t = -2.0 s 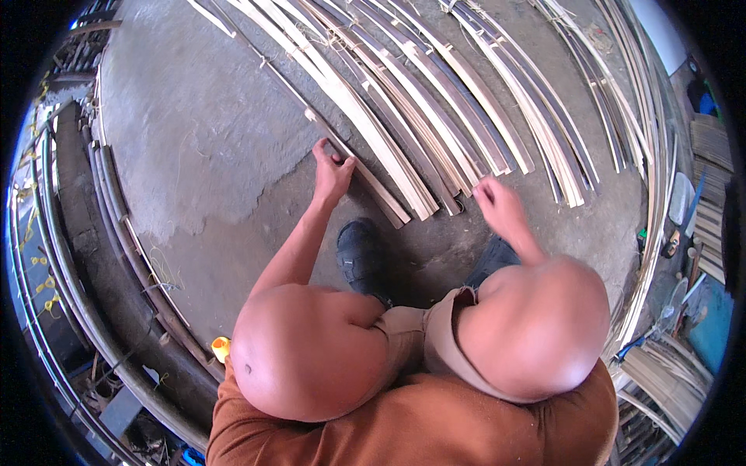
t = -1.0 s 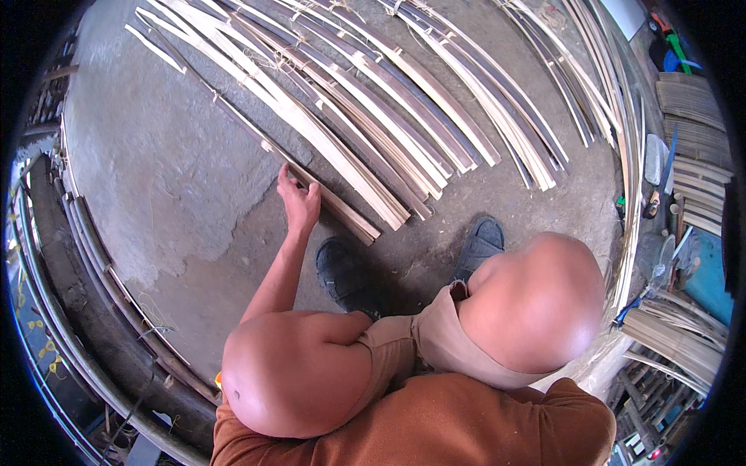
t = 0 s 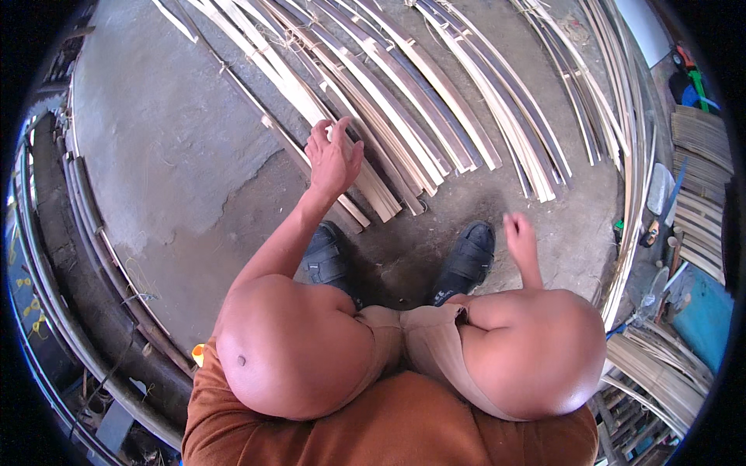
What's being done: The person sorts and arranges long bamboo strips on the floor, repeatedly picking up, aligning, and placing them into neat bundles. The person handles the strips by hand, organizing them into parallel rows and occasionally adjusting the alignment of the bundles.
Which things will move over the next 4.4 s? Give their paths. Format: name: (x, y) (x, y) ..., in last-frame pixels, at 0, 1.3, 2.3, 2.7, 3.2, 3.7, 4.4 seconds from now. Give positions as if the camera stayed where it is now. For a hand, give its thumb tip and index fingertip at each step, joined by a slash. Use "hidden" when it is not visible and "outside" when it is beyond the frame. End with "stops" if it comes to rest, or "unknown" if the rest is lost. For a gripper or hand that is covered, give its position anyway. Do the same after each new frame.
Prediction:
pale and dark bamboo strip bundle: (294, 98) (292, 104) (280, 117) (272, 111) (267, 109) (271, 111) (275, 124)
pale and dark bamboo strip bundle: (308, 96) (302, 99) (319, 104) (312, 109) (311, 113) (311, 112) (293, 115)
left hand: (358, 146)/(346, 119) (338, 152)/(330, 155) (307, 144)/(317, 141) (295, 134)/(311, 126) (293, 133)/(302, 131) (297, 138)/(303, 139) (319, 156)/(296, 147)
right hand: (502, 221)/(505, 224) (377, 220)/(380, 187) (400, 207)/(400, 188) (395, 210)/(382, 210) (403, 211)/(380, 215) (395, 211)/(380, 214) (401, 207)/(408, 194)

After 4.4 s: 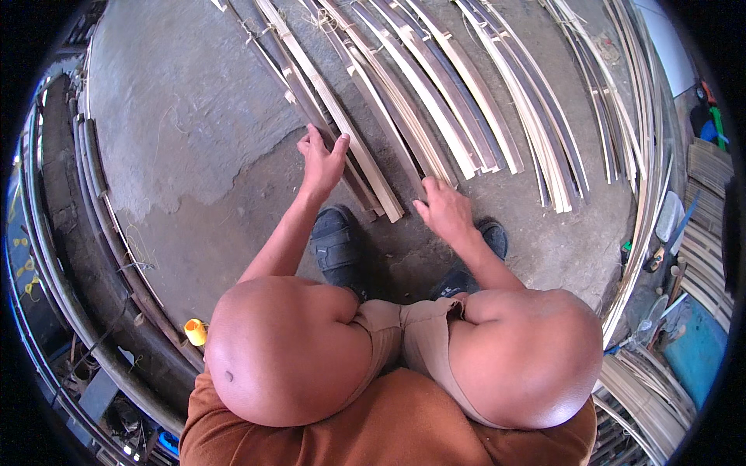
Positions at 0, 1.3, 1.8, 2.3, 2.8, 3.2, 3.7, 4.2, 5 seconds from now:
pale and dark bamboo strip bundle: (404, 61) (410, 72) (387, 72) (392, 68) (386, 66) (377, 59) stops
brown and pale bamboo strip bundle: (422, 51) (422, 51) (422, 51) (422, 51) (422, 51) (422, 51) (406, 70) (392, 49) (392, 49)
blue-black bamboo strip bundle: (436, 49) (436, 49) (436, 49) (436, 49) (436, 49) (436, 49) (436, 49) (438, 55) (395, 21)
left hand: (344, 137)/(320, 125) (420, 147)/(413, 132) (425, 97)/(433, 96) (440, 92)/(448, 83) (432, 87)/(446, 86) (425, 127)/(406, 124) (431, 131)/(421, 120) (448, 157)/(438, 127) (437, 169)/(441, 134)
right hand: (421, 200)/(429, 188) (459, 185)/(470, 181) (457, 223)/(469, 210) (500, 199)/(491, 186) (496, 196)/(478, 185) (480, 188)/(483, 176) (464, 186)/(475, 176) (486, 170)/(498, 157) (477, 180)/(471, 186)

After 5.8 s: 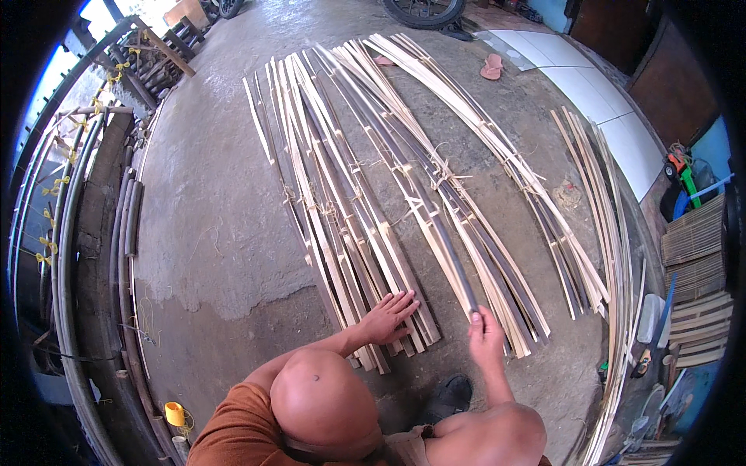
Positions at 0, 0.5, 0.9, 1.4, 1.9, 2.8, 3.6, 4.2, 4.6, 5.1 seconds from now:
brown and pale bamboo strip bundle: (385, 228) (385, 228) (385, 228) (385, 228) (385, 228) (385, 228) (394, 230) (403, 231) stops
blue-black bamboo strip bundle: (424, 204) (490, 204) (497, 216) (502, 223) stops
right hand: (475, 316)/(477, 308) (537, 298)/(541, 291) (540, 302)/(540, 295) (540, 304)/(544, 295) (545, 305)/(545, 301) (486, 298)/(494, 286) (427, 317)/(436, 294) (414, 323)/(430, 308) (414, 320)/(430, 302) (421, 311)/(430, 292)

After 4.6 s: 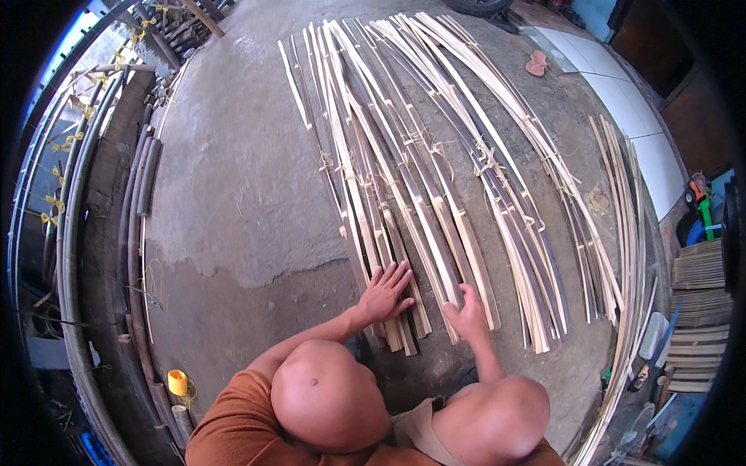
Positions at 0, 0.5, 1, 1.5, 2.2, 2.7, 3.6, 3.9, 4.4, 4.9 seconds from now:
pale and dark bamboo strip bundle: (364, 225) (364, 225) (364, 225) (364, 225) (364, 225) (364, 225) (364, 225) (364, 225) (369, 227) (374, 244)
left hand: (413, 300)/(410, 269) (417, 298)/(415, 266) (430, 297)/(427, 265) (439, 307)/(446, 285) (353, 260)/(349, 246) (350, 272)/(347, 259) (368, 295)/(353, 268) (350, 294)/(335, 270) (357, 290)/(340, 273) (351, 277)/(347, 270)
right hand: (446, 304)/(462, 287) (454, 295)/(464, 277) (500, 299)/(500, 295) (495, 313)/(496, 304) (471, 322)/(471, 317) (440, 330)/(446, 322) (419, 345)/(424, 331) (409, 345)/(417, 328) (396, 339)/(405, 332) (406, 339)/(402, 342)

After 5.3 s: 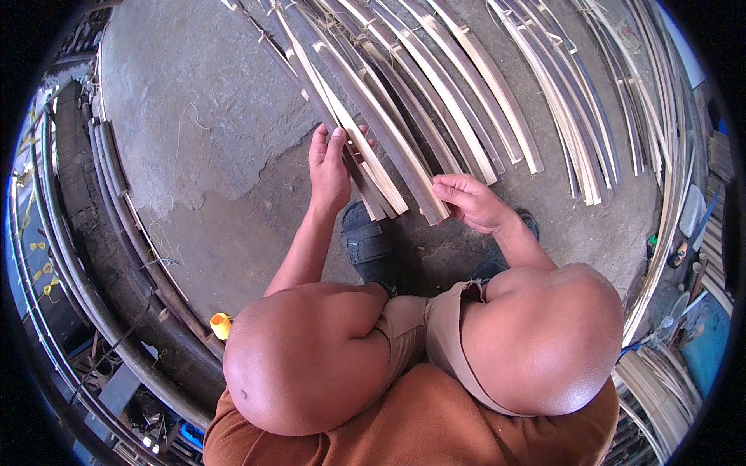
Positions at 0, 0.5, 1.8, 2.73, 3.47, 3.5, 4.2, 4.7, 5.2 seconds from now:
narrow tied bamboo strip bundle: (305, 94) (305, 94) (301, 83) (298, 65) (337, 60) (337, 60) (337, 60) (337, 60) (310, 51)
pale and dark bamboo strip bundle: (359, 93) (355, 93) (346, 78) (344, 60) (378, 59) (377, 59) (378, 59) (376, 57) (337, 66)
left hand: (338, 131)/(346, 125) (338, 131)/(342, 109) (342, 127)/(331, 120) (337, 114)/(343, 117) (399, 87)/(413, 89) (400, 87)/(414, 89) (400, 89)/(418, 91) (392, 90)/(413, 89) (338, 100)/(353, 96)
right hand: (436, 186)/(425, 197) (423, 186)/(413, 186) (424, 184)/(422, 160) (425, 186)/(421, 169) (496, 185)/(490, 176) (502, 182)/(496, 173) (536, 151)/(540, 142) (539, 151)/(541, 142) (487, 171)/(488, 162)

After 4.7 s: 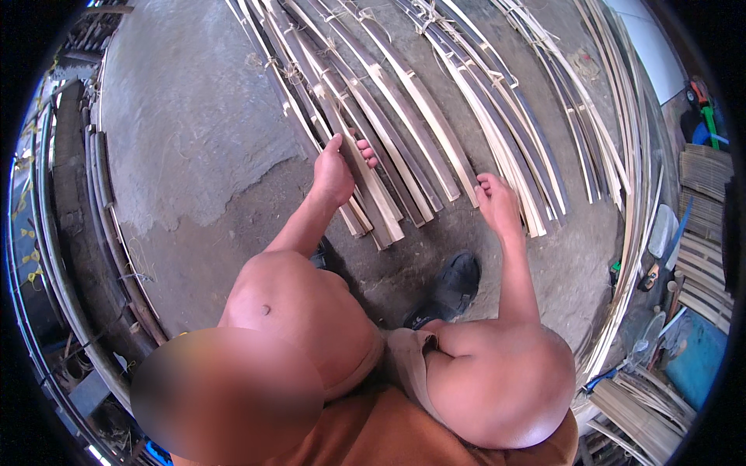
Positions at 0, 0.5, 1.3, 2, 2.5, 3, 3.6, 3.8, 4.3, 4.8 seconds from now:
narrow tied bamboo strip bundle: (288, 108) (268, 100) (260, 135) stops
pale and dark bamboo strip bundle: (328, 105) (294, 112) (301, 129) stops
pale and dark bamboo strip bundle: (360, 93) (360, 93) (354, 93) (324, 103) (312, 110) (315, 109) (315, 110) (316, 109) (317, 105) (322, 105)
brown and pale bamboo strip bundle: (382, 79) (382, 79) (382, 79) (382, 79) (372, 109) (373, 107) (362, 107) (368, 106) (371, 101) (371, 101)
pale bamboo strip bundle: (414, 83) (414, 83) (414, 83) (414, 83) (414, 83) (414, 83) (414, 83) (414, 83) (416, 84) (364, 85)
left hand: (337, 136)/(356, 134) (290, 144)/(305, 141) (281, 177)/(294, 180) (304, 164)/(297, 155) (346, 167)/(353, 168) (351, 166)/(357, 170) (351, 167)/(357, 168) (351, 168)/(357, 169) (344, 156)/(354, 155) (346, 151)/(359, 154)
right hand: (480, 188)/(482, 179) (425, 209)/(427, 201) (416, 191)/(414, 194) (391, 212)/(389, 216) (424, 211)/(437, 196) (426, 217)/(432, 213) (429, 218)/(422, 216) (423, 219)/(425, 215) (473, 184)/(487, 173) (423, 188)/(423, 176)

